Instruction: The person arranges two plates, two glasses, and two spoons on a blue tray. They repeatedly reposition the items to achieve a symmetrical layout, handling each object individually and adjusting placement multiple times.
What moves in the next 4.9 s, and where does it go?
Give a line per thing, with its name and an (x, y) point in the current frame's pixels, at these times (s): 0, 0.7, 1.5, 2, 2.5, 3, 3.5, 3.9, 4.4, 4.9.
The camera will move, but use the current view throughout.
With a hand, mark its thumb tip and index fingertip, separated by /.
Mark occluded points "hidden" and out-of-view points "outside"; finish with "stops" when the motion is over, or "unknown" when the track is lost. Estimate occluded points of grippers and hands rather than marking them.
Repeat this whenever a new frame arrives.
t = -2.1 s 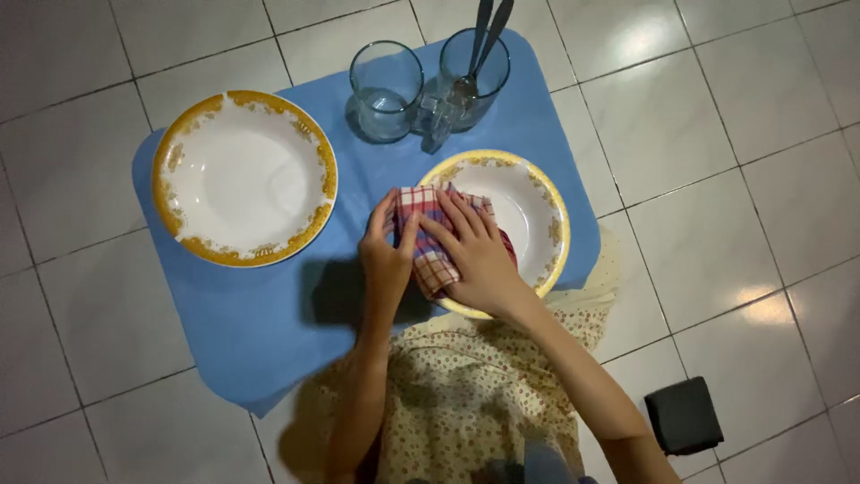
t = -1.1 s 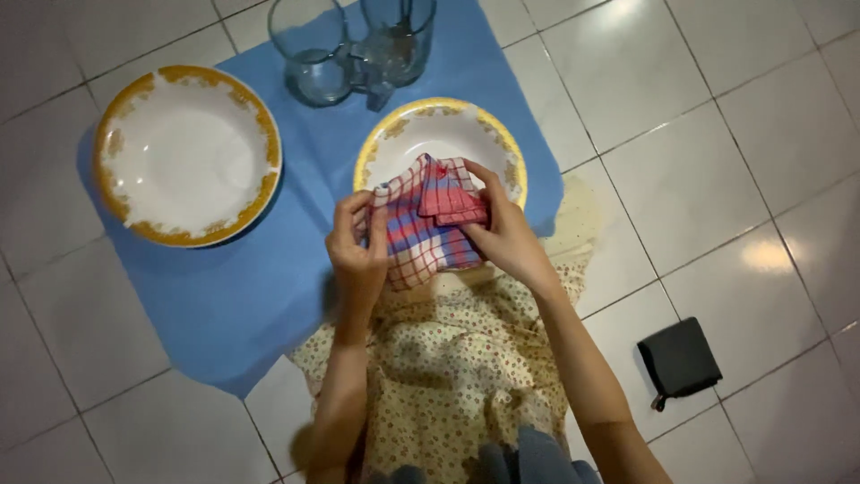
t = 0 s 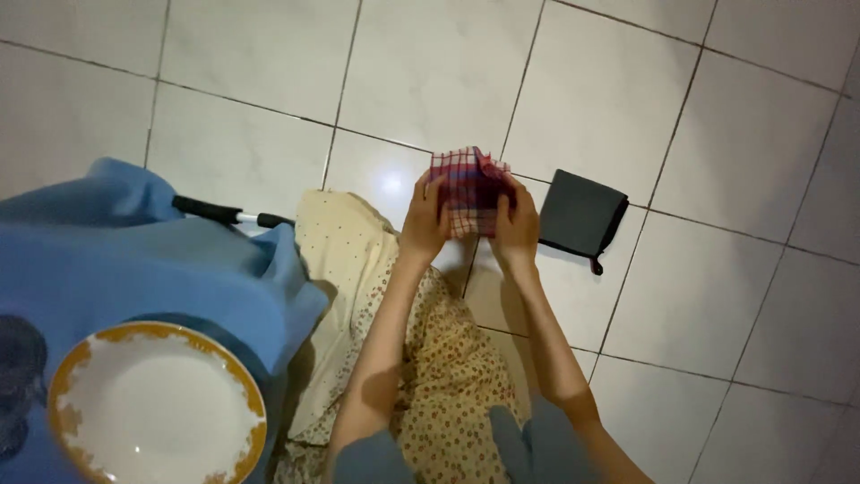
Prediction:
red plaid cloth: (470, 191) (468, 195) (435, 242) stops
left hand: (443, 206)/(445, 176) (412, 234)/(402, 202) outside outside outside outside outside outside outside outside
right hand: (503, 194)/(505, 175) (427, 210)/(429, 183) outside outside outside outside outside/(73, 476) outside outside outside

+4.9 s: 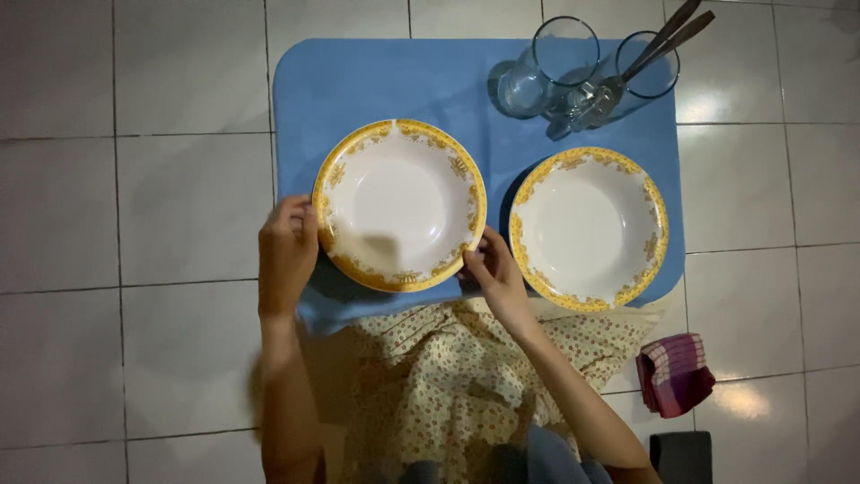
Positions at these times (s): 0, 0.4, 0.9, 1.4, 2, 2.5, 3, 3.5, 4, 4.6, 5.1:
left hand: (311, 208)/(312, 200) (412, 122)/(404, 64) (445, 104)/(456, 52) (384, 85)/(387, 36) (321, 63)/(309, 18) (318, 104)/(297, 61) (272, 163)/(269, 147) (295, 216)/(287, 190) (305, 227)/(292, 200) (293, 241)/(284, 206) (296, 237)/(289, 199)
right hand: (468, 251)/(473, 226) (494, 203)/(497, 153) (462, 131)/(454, 83) (430, 99)/(443, 49) (424, 80)/(429, 33) (427, 94)/(422, 51) (462, 149)/(455, 108) (471, 200)/(491, 161) (470, 208)/(479, 175) (485, 228)/(482, 189) (486, 232)/(487, 193)

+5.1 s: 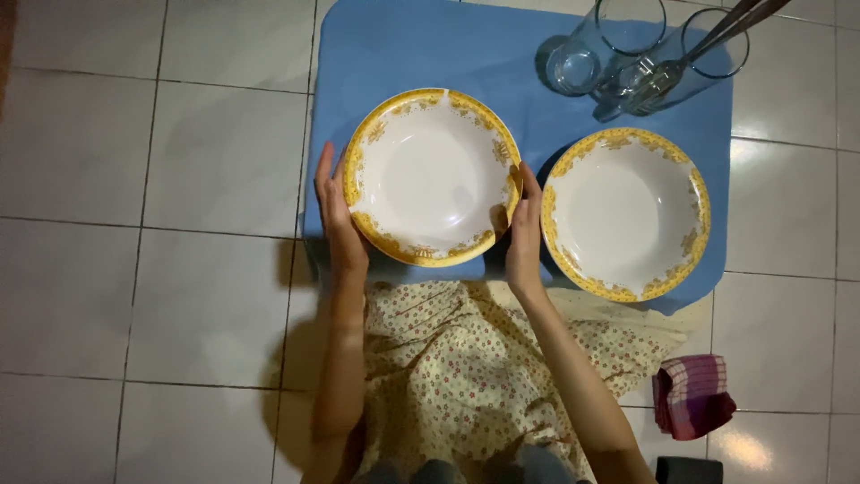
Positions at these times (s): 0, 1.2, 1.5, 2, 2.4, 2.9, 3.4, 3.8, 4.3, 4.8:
white plate with yellow rim: (625, 214) (625, 214) (625, 214) (625, 214) (625, 214) (625, 214) (625, 213) (619, 212) (617, 198) (620, 199)
left hand: (327, 182)/(324, 145) (335, 183)/(330, 152) (333, 179)/(329, 149) (335, 181)/(331, 150) (341, 182)/(332, 149) (347, 190)/(343, 157) (555, 216)/(559, 186) (568, 206)/(556, 174) (562, 191)/(553, 162) (575, 200)/(561, 161)
right hand: (520, 202)/(525, 164) (501, 202)/(517, 168) (504, 198)/(518, 163) (504, 198)/(517, 163) (501, 199)/(518, 163) (508, 217)/(526, 174) (704, 257)/(737, 235) (698, 248)/(726, 219) (695, 236)/(708, 209) (694, 227)/(716, 206)

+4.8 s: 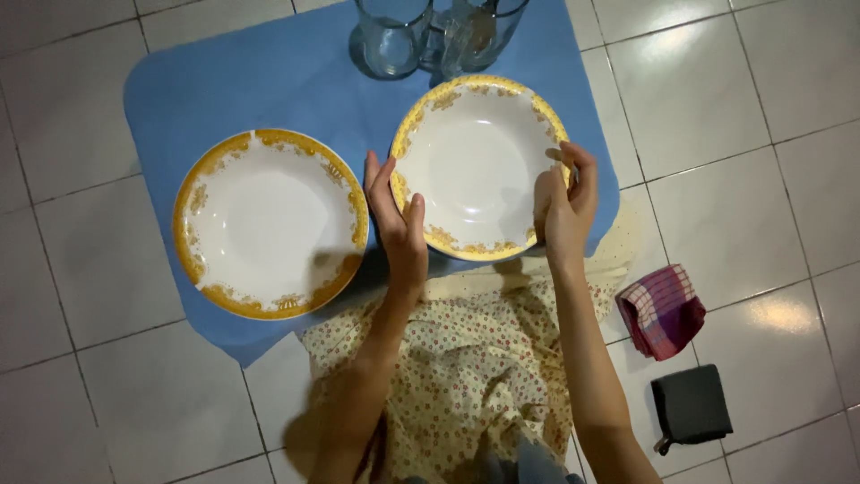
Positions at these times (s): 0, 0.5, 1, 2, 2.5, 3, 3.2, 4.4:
empty glass mug: (394, 30) (394, 30) (390, 6) (307, 47) (303, 73) (303, 78) (304, 78) (299, 69)
glass mug with two spoons: (484, 27) (484, 27) (484, 27) (484, 27) (484, 27) (484, 27) (484, 27) (488, 0)
left hand: (417, 194)/(392, 157) (394, 124)/(341, 77) (419, 71)/outside (338, 95)/(283, 21) (329, 130)/(289, 52) (325, 135)/(292, 57) (327, 142)/(287, 50) (458, 35)/outside
right hand: (557, 170)/(565, 143) (579, 112)/(578, 92) (454, 57)/(468, 49) (366, 93)/(369, 64) (357, 119)/(362, 100) (352, 126)/(360, 109) (350, 130)/(360, 105) (455, 39)/(452, 52)

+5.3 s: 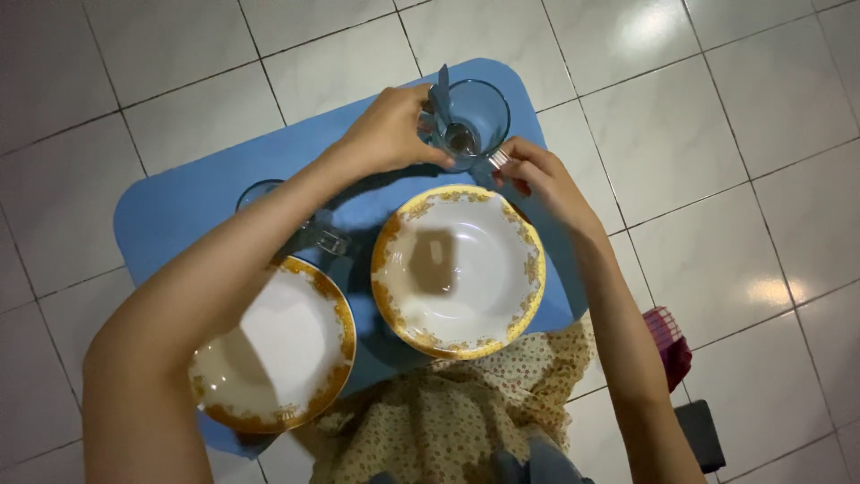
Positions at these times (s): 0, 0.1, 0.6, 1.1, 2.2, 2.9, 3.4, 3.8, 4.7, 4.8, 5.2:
glass mug with two spoons: (469, 124) (471, 125) (474, 125) (476, 121) (476, 121) (470, 120) (476, 129) (488, 136) (500, 143) stops
left hand: (454, 168)/(456, 115) (457, 170)/(459, 119) (454, 174)/(444, 109) (382, 256)/(356, 249) (379, 303)/(365, 281) (470, 175)/(422, 114) (482, 173)/(444, 115) (490, 178)/(456, 120) (424, 260)/(403, 228) (334, 264)/(313, 237) (312, 273)/(246, 210)
right hand: (504, 169)/(502, 176) (508, 168)/(502, 174) (513, 168)/(503, 166) (552, 222)/(553, 207) (539, 265)/(537, 249) (507, 184)/(514, 164) (515, 187)/(522, 167) (525, 191)/(531, 172) (521, 226)/(527, 214) (481, 244)/(484, 230) (366, 264)/(372, 231)

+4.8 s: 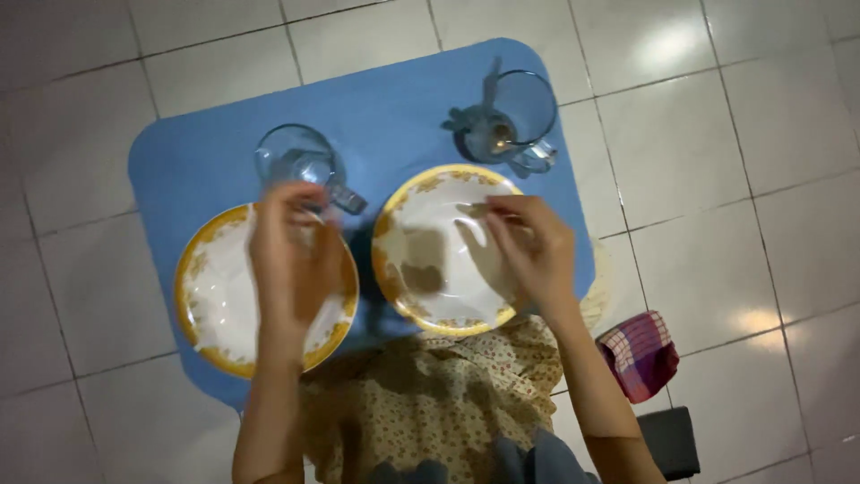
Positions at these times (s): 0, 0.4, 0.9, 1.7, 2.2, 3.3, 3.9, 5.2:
left hand: (337, 215)/(320, 186) (314, 227)/(256, 156) (333, 208)/(279, 150) (150, 288)/(170, 264) (141, 347)/(158, 298) (153, 327)/(168, 285) (172, 321)/(174, 284) (145, 337)/(157, 289)
right hand: (483, 213)/(487, 198) (368, 224)/(377, 192) (350, 212)/(351, 187) (328, 295)/(329, 236) (337, 286)/(342, 243) (327, 293)/(325, 252) (324, 294)/(327, 251) (326, 299)/(332, 258)

